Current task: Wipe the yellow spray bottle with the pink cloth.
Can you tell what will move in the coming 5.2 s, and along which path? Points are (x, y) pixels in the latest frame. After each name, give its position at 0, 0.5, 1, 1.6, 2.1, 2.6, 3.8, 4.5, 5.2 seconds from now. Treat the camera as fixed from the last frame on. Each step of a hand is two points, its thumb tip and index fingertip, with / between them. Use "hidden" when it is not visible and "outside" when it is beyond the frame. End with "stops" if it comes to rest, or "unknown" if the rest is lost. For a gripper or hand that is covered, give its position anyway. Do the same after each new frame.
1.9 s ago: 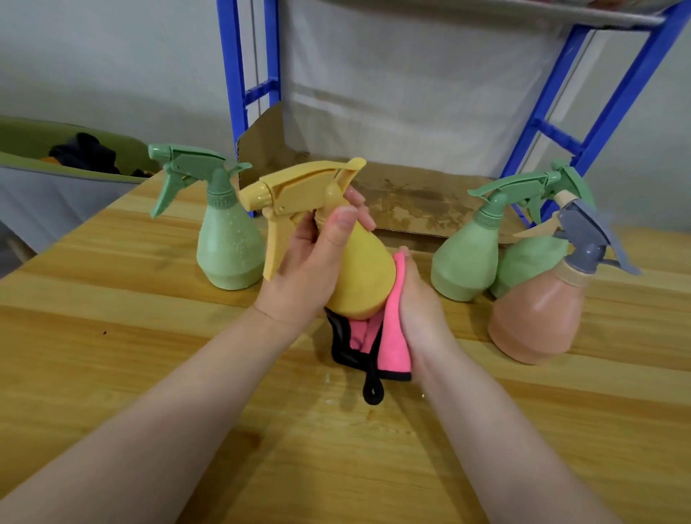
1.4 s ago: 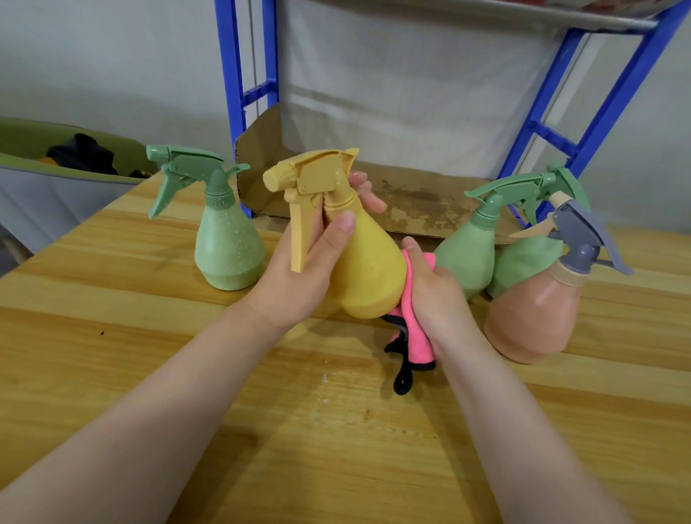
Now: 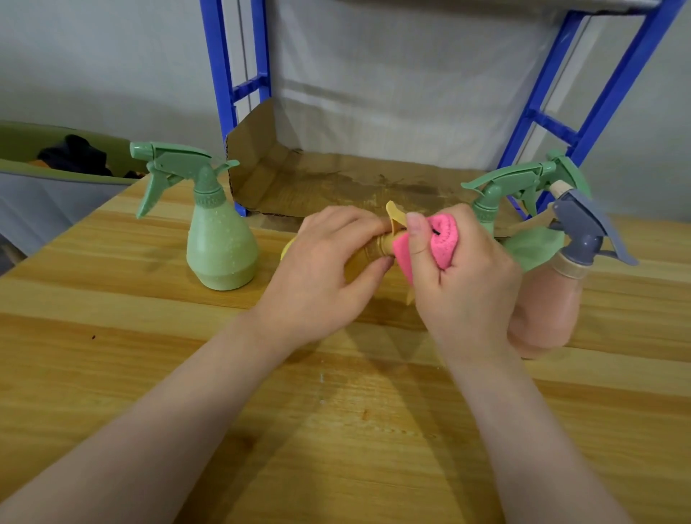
yellow spray bottle: (362, 254) (355, 246) (365, 257) (357, 263) (368, 269) (362, 291) (359, 257) (379, 272) (372, 267)
pink cloth with black trim: (432, 244) (433, 245) (420, 257) (402, 273) (434, 292) (442, 294) (392, 260) (434, 242) (416, 264)
left hand: (389, 259)/(393, 233) (378, 234)/(381, 218) (386, 242)/(388, 218) (367, 224)/(372, 201) (365, 224)/(379, 214) (362, 256)/(397, 253) (375, 255)/(367, 237) (407, 273)/(403, 245) (395, 265)/(387, 235)
right hand: (420, 211)/(428, 236) (398, 222)/(419, 206) (440, 203)/(427, 227) (401, 216)/(396, 254) (418, 200)/(394, 257) (430, 200)/(418, 281) (388, 217)/(403, 210) (430, 201)/(428, 231) (441, 193)/(420, 227)

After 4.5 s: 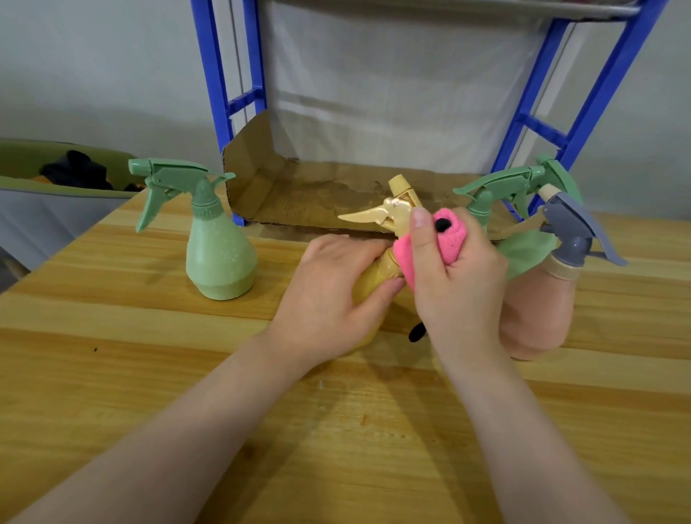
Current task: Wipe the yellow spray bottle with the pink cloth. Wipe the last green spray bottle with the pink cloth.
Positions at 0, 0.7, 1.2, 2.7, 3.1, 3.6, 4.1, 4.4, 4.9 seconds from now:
yellow spray bottle: (373, 279) (365, 274) (368, 276) (423, 257) stops
pink cloth with black trim: (426, 248) (410, 270) (413, 280) (513, 225) (367, 276) (340, 299) (344, 292) (359, 275) (340, 290)
green spray bottle: (216, 236) (216, 236) (216, 236) (216, 236) (216, 236) (215, 236) (232, 233) (279, 237) (302, 275)
left hand: (402, 279)/(397, 251) (389, 271)/(381, 242) (393, 269)/(375, 248) (396, 265)/(390, 234) (259, 258)/(262, 252) (221, 210)/(194, 188) (230, 193)/(218, 179) (269, 196)/(282, 186) (302, 237)/(318, 229)
right hand: (420, 209)/(421, 238) (431, 200)/(412, 234) (429, 206)/(425, 216) (518, 182)/(518, 188) (336, 257)/(365, 236) (331, 294)/(340, 246) (330, 273)/(349, 245) (373, 236)/(362, 231) (333, 261)/(332, 224)

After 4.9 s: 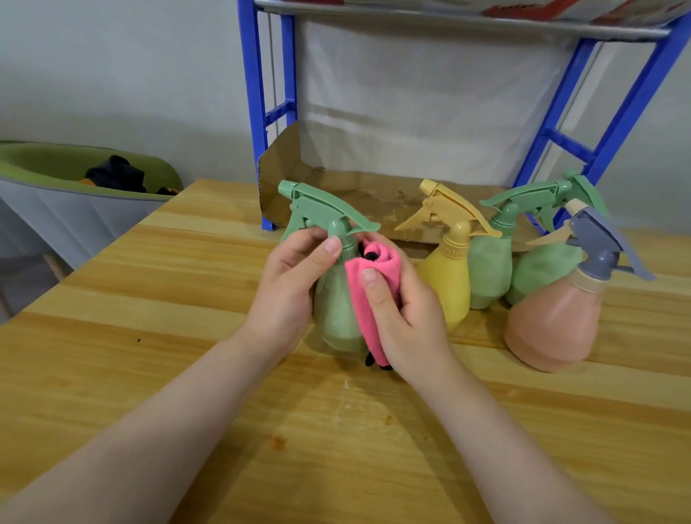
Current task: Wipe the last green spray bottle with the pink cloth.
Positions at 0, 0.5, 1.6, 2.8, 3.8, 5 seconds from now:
pink cloth with black trim: (370, 294) (360, 307) (359, 296) (367, 335) (352, 310) (365, 316)
green spray bottle: (337, 279) (325, 273) (340, 276) (342, 299) (336, 269) (370, 289)
left hand: (337, 243)/(352, 236) (307, 227)/(325, 220) (343, 239)/(365, 232) (356, 247)/(376, 263) (330, 236)/(338, 216) (372, 276)/(379, 246)
right hand: (366, 267)/(364, 232) (350, 279)/(352, 243) (319, 290)/(346, 240) (337, 298)/(340, 272) (316, 302)/(357, 241) (349, 285)/(364, 263)

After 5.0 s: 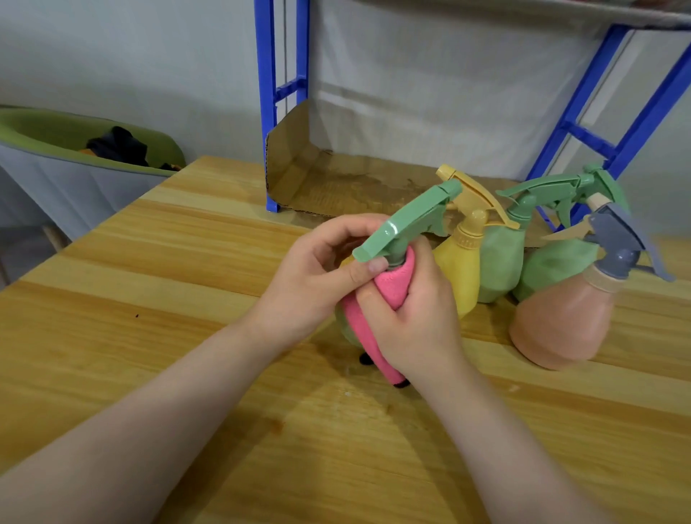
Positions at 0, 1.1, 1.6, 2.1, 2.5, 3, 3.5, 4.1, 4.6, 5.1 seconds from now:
pink cloth with black trim: (373, 303) (355, 331) (373, 315) (354, 322) (354, 324) (364, 330) (376, 327) (355, 315) (344, 326) (375, 313)
green spray bottle: (380, 276) (344, 280) (382, 273) (356, 270) (317, 237) (341, 272) (377, 280) (343, 254) (303, 226) (330, 242)
left hand: (382, 262)/(391, 231) (340, 214)/(365, 231) (387, 261)/(397, 234) (362, 237)/(361, 227) (274, 179)/(306, 183) (336, 214)/(358, 219) (386, 275)/(405, 232) (334, 205)/(353, 199) (248, 164)/(298, 161) (286, 178)/(337, 173)
right hand: (357, 270)/(373, 248) (335, 286)/(335, 253) (368, 257)/(366, 246) (332, 284)/(345, 246) (333, 288)/(362, 232) (345, 286)/(344, 248) (364, 263)/(371, 249) (330, 285)/(359, 230) (327, 289)/(352, 236) (391, 251)/(366, 283)

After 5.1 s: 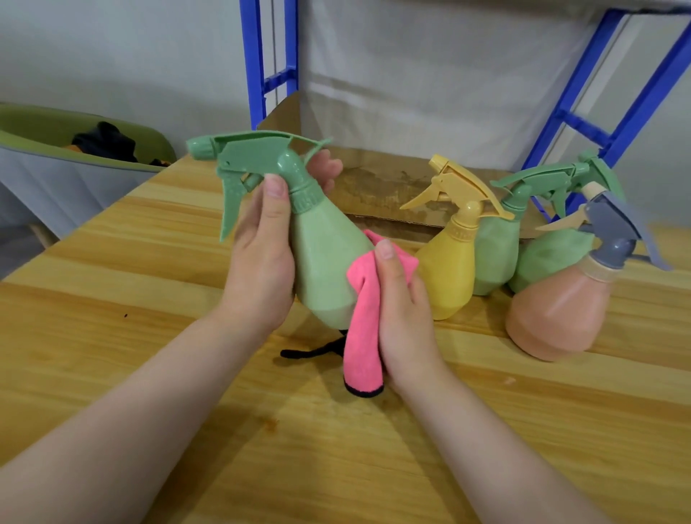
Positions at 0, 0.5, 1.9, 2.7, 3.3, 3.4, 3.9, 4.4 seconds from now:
pink cloth with black trim: (367, 308) (382, 299) (410, 280) (424, 281) (430, 297) (435, 299) (473, 308) (457, 300)
green spray bottle: (321, 236) (353, 278) (361, 295) (374, 285) (362, 275) (361, 276) (379, 311) (379, 331)
left hand: (273, 171)/(326, 164) (380, 250)/(376, 216) (369, 266)/(415, 262) (404, 279)/(411, 247) (386, 266)/(380, 239) (386, 264)/(380, 235) (384, 269)/(399, 251) (385, 300)/(394, 279)
right hand: (383, 245)/(358, 278) (399, 232)/(376, 238) (354, 266)/(408, 233) (446, 204)/(431, 232) (422, 195)/(420, 199) (420, 198)/(422, 196) (427, 218)/(426, 208) (422, 207)/(408, 203)

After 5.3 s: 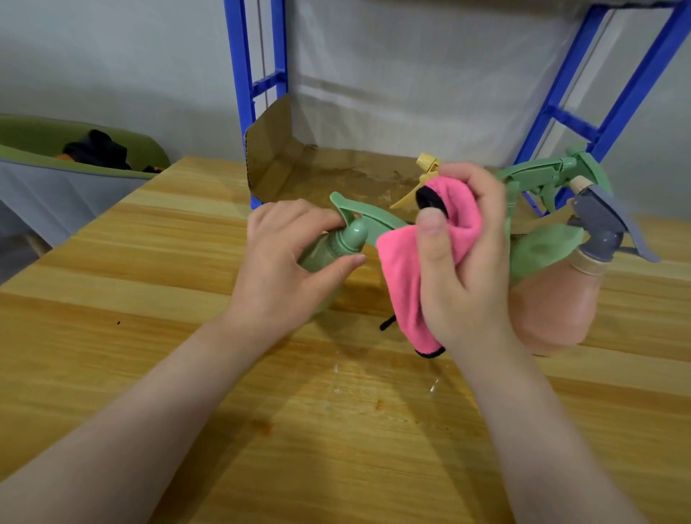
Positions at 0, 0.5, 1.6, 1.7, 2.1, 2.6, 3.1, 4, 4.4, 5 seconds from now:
pink cloth with black trim: (412, 265) (400, 269) (389, 282) (387, 281) (394, 281) (401, 279) (376, 295) (375, 303) (374, 296) (379, 294)
green spray bottle: (327, 251) (332, 261) (324, 254) (327, 256) (330, 255) (332, 255) (330, 261) (335, 265) (320, 253) (315, 246)
left hand: (364, 253)/(344, 229) (368, 254)/(349, 236) (364, 254)/(347, 235) (367, 255)/(350, 239) (372, 258)/(353, 236) (368, 258)/(353, 231) (361, 243)/(353, 220) (348, 232)/(338, 213) (329, 217)/(321, 203) (327, 223)/(310, 191)
right hand: (428, 200)/(435, 176) (368, 229)/(398, 230) (366, 241)/(392, 206) (372, 236)/(404, 210) (398, 223)/(421, 213) (417, 212)/(422, 199) (368, 238)/(393, 201) (363, 229)/(375, 205) (368, 230)/(386, 212) (375, 232)/(394, 219)

